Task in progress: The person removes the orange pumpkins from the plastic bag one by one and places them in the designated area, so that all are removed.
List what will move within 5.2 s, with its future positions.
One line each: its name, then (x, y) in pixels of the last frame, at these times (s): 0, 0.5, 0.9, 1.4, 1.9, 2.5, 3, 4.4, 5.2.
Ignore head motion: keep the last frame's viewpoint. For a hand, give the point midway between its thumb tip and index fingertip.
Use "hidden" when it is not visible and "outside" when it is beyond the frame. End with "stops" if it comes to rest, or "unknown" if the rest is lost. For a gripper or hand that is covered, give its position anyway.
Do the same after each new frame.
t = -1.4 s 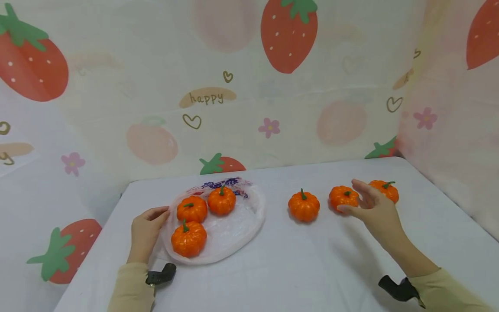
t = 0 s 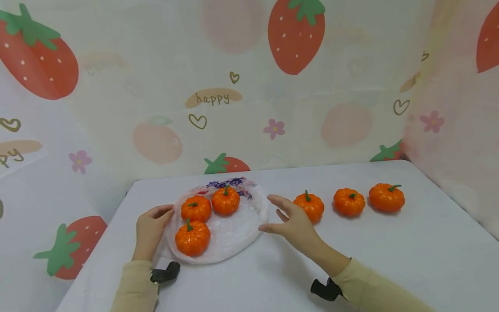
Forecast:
orange pumpkin with green stem: (193, 238) (193, 238) (193, 238) (193, 238) (192, 238) (193, 238) (199, 237) (255, 241) (294, 246)
right hand: (259, 207) (232, 213) (214, 220) (204, 223) (197, 227) (197, 229) (202, 227) (256, 231) (292, 235)

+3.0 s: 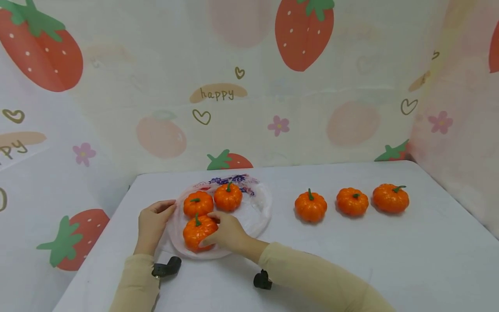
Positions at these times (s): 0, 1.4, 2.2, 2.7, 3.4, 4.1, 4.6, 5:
orange pumpkin with green stem: (200, 233) (256, 239) (296, 245) (313, 247) (324, 247) stops
right hand: (204, 223) (258, 229) (294, 234) (310, 236) (321, 237) (323, 238) (325, 236) (325, 217)

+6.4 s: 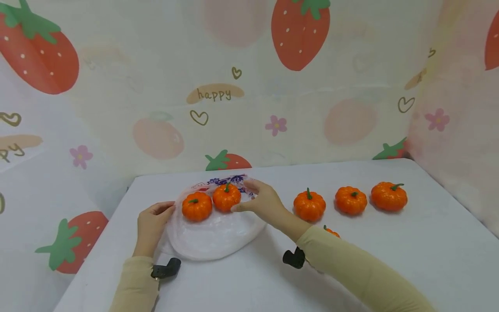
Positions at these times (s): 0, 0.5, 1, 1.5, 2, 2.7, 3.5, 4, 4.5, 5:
orange pumpkin with curved stem: (227, 198) (227, 198) (227, 198) (226, 198) (227, 198) (229, 191) (246, 180) (259, 179) (287, 181) (315, 187)
right hand: (236, 191) (228, 186) (228, 186) (227, 188) (226, 190) (226, 185) (245, 174) (258, 172) (284, 174) (311, 180)

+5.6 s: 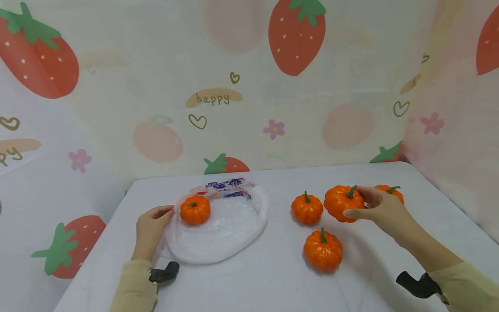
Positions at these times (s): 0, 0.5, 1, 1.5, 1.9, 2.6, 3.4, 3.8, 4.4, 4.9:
orange pumpkin with curved stem: (344, 204) (362, 223) (369, 238) (370, 243) stops
right hand: (339, 195) (357, 213) (362, 226) (363, 230) (364, 229) (367, 225) (309, 194) (272, 196) (235, 199) (217, 201)

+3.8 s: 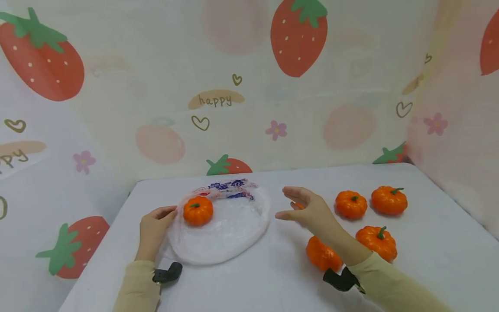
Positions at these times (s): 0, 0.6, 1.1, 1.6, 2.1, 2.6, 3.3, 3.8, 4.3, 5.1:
orange pumpkin with short stem: (198, 211) (198, 211) (198, 211) (198, 211) (198, 211) (198, 211) (197, 212) (208, 203) (212, 194) (242, 191)
right hand: (275, 197) (238, 200) (219, 201) (207, 198) (202, 198) (201, 202) (200, 203) (209, 196) (213, 188) (243, 185)

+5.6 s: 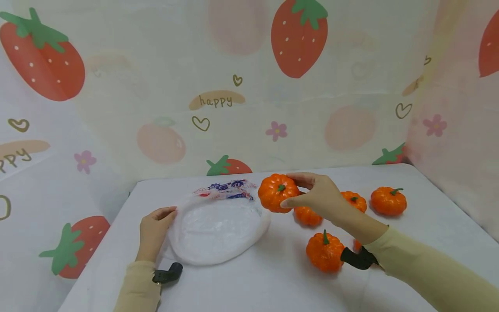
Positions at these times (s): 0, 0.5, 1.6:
orange pumpkin with short stem: (278, 192) (311, 194) hidden
right hand: (277, 186) (308, 186) unknown

